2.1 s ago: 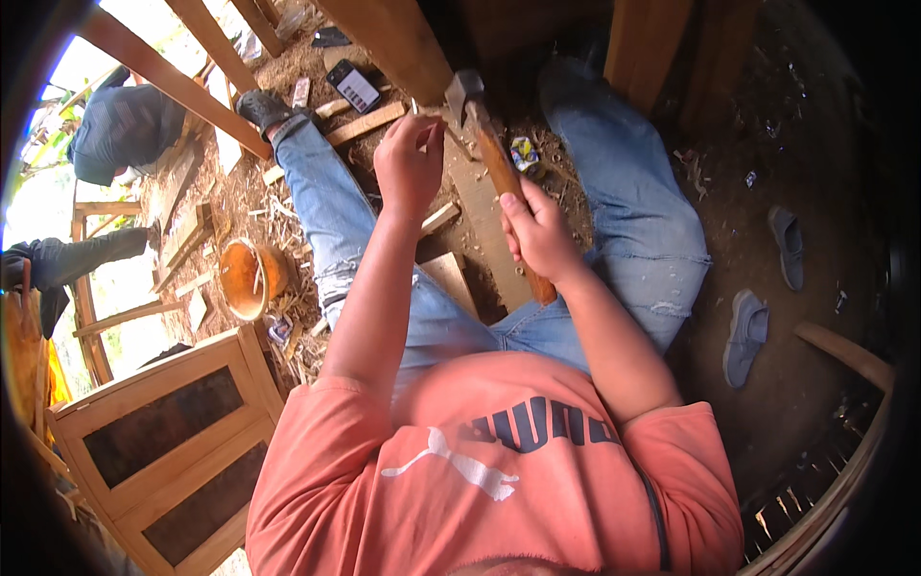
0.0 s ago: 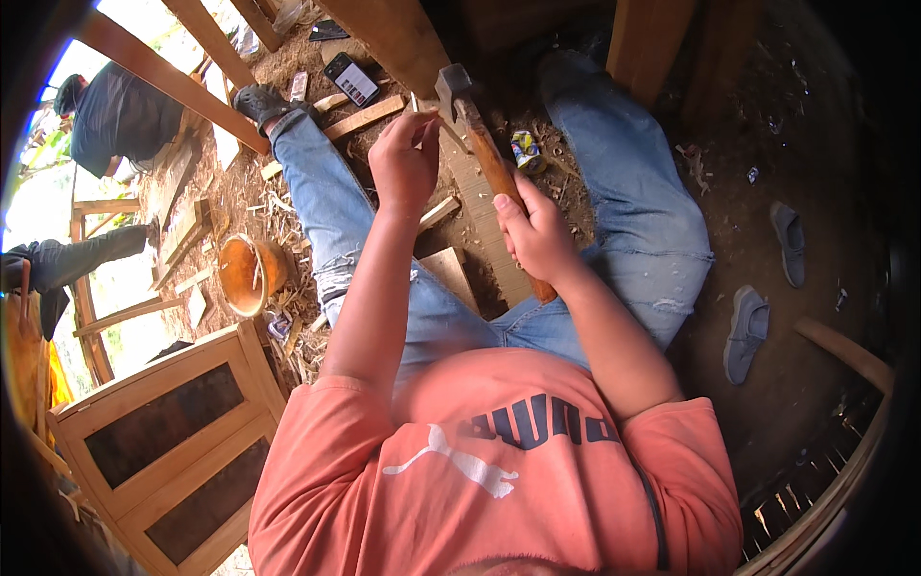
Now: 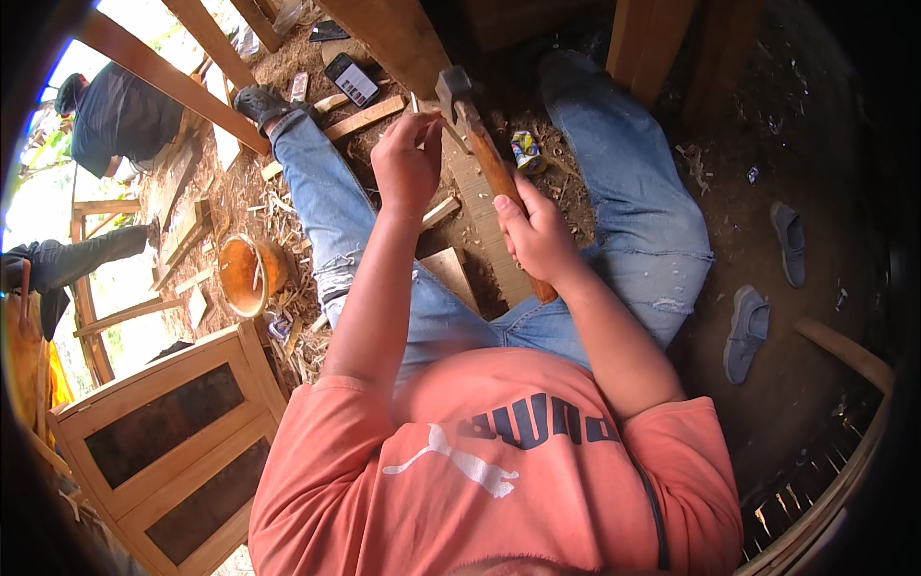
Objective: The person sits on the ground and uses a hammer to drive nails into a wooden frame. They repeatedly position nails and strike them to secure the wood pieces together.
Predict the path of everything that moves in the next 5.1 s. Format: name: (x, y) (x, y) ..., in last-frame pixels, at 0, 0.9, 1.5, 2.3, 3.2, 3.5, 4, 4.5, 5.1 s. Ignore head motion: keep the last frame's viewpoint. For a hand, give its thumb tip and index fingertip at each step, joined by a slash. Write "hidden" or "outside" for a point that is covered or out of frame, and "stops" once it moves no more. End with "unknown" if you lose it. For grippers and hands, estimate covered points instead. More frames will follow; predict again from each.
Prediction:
hatchet with wooden handle: (495, 170) (499, 176) (500, 179) (503, 178) (491, 186) (500, 166) (485, 172) (497, 197) (487, 176)
left hand: (438, 122)/(435, 116) (439, 125)/(432, 121) (443, 130)/(437, 126) (442, 128)/(437, 125) (441, 126)/(436, 123) (433, 128)/(426, 124) (423, 128)/(417, 126) (425, 123)/(418, 122) (432, 124)/(425, 123)
right hand: (497, 202)/(498, 176) (489, 203)/(492, 208) (484, 213)/(487, 206) (488, 208)/(487, 207) (487, 207)/(489, 205) (485, 195)/(482, 192) (478, 195)/(482, 188) (489, 203)/(494, 197) (481, 195)/(483, 182)

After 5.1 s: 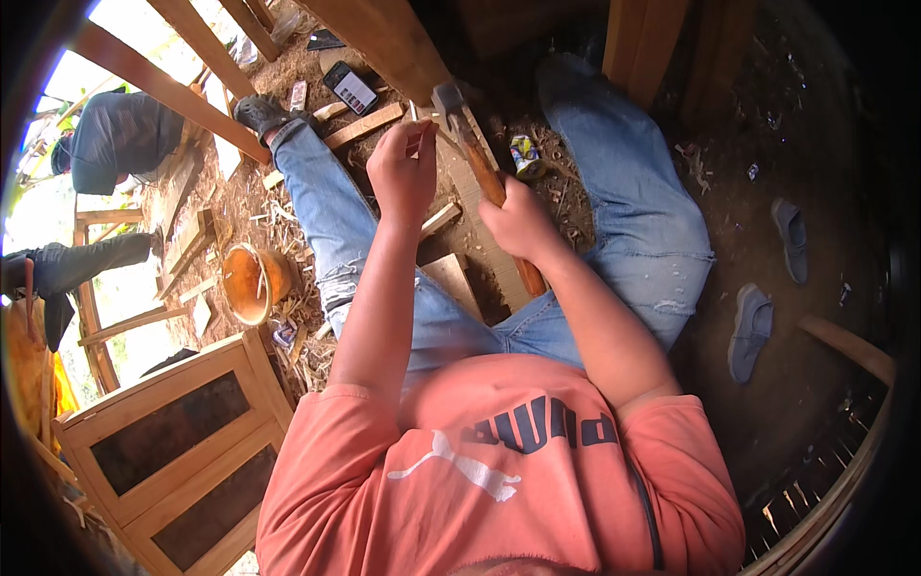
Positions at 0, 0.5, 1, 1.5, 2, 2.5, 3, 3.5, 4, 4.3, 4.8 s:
hatchet with wooden handle: (488, 180) (489, 177) (492, 186) (497, 194) (486, 193) (500, 170) (490, 191) (491, 197) stops
right hand: (482, 198)/(484, 186) (478, 198)/(482, 190) (486, 205)/(487, 200) (488, 210)/(488, 209) (480, 212)/(483, 207) (485, 196)/(487, 200) (481, 211)/(485, 208) (485, 212)/(490, 209) (489, 210)/(490, 207) (490, 214)/(492, 215) (486, 213)/(488, 220)

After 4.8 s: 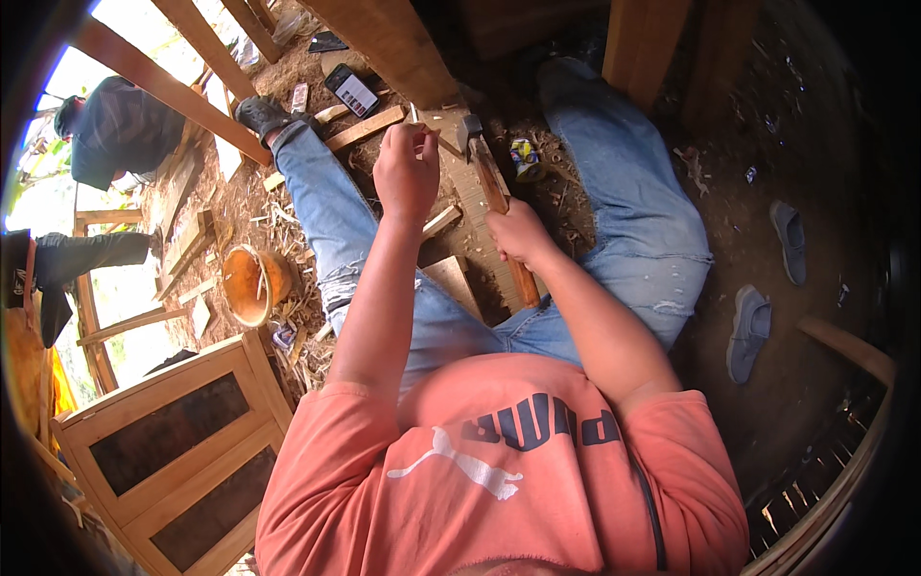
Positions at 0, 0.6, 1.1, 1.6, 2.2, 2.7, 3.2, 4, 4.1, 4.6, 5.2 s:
hatchet with wooden handle: (497, 200) (501, 182) (493, 199) (495, 200) (495, 183) (492, 183) (487, 195) (491, 201) (488, 195) (498, 185) (493, 201)

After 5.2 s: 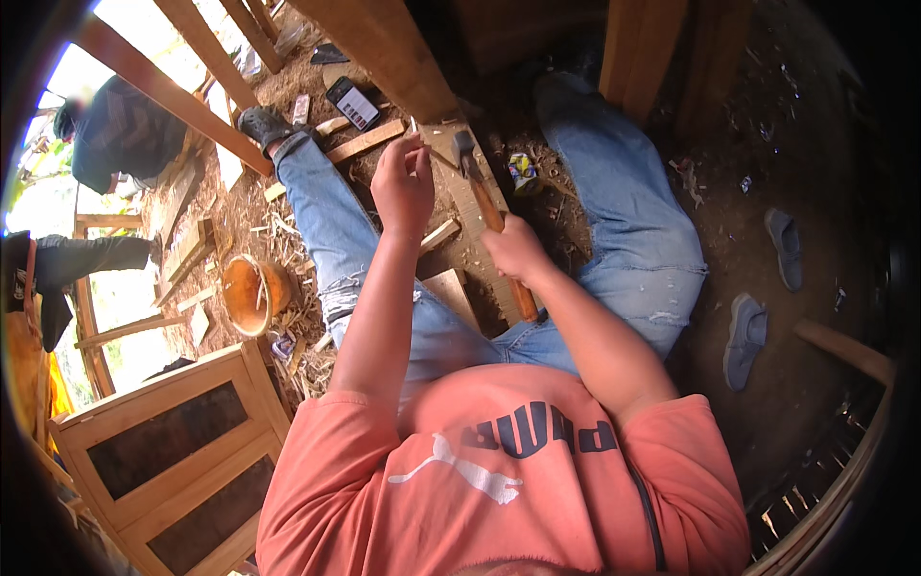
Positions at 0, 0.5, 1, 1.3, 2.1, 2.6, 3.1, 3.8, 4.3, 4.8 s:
hatchet with wooden handle: (491, 215) (498, 196) (499, 202) (492, 208) (491, 204) (493, 220) (498, 200) (494, 215) (501, 203) (492, 218)

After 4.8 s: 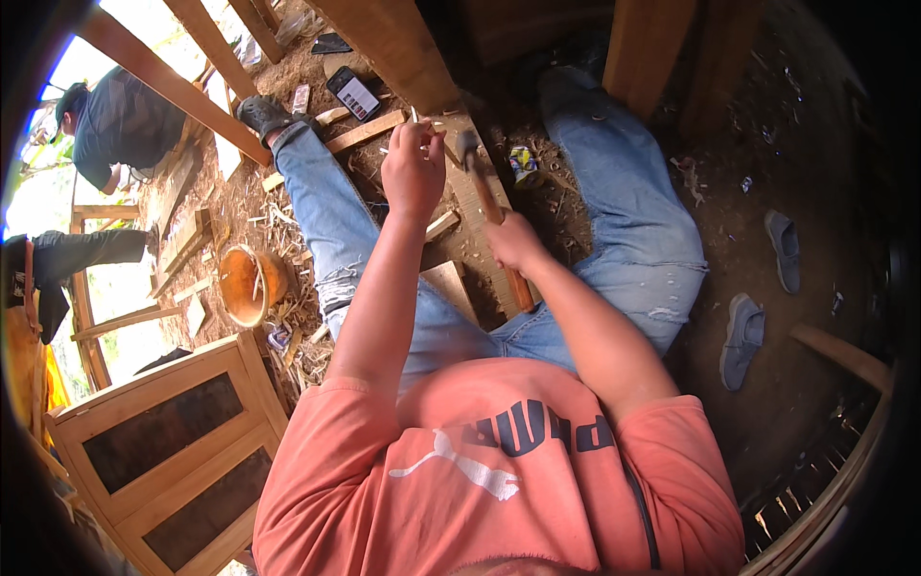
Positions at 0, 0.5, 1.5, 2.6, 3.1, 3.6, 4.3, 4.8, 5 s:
hatchet with wooden handle: (492, 212) (502, 199) (503, 185) (496, 192) (498, 212) (488, 200) (498, 209) (498, 194) (498, 202)
left hand: (441, 135)/(427, 129) (444, 132)/(423, 122) (449, 141)/(448, 125) (434, 143)/(430, 125) (437, 141)/(435, 124) (432, 147)/(428, 129) (429, 145)/(423, 127) (433, 142)/(429, 124) (438, 139)/(435, 121)
right hand: (483, 224)/(489, 233) (491, 214)/(494, 220) (489, 213)/(490, 221) (485, 216)/(486, 218) (487, 217)/(490, 229) (483, 214)/(487, 212) (488, 217)/(491, 225) stops

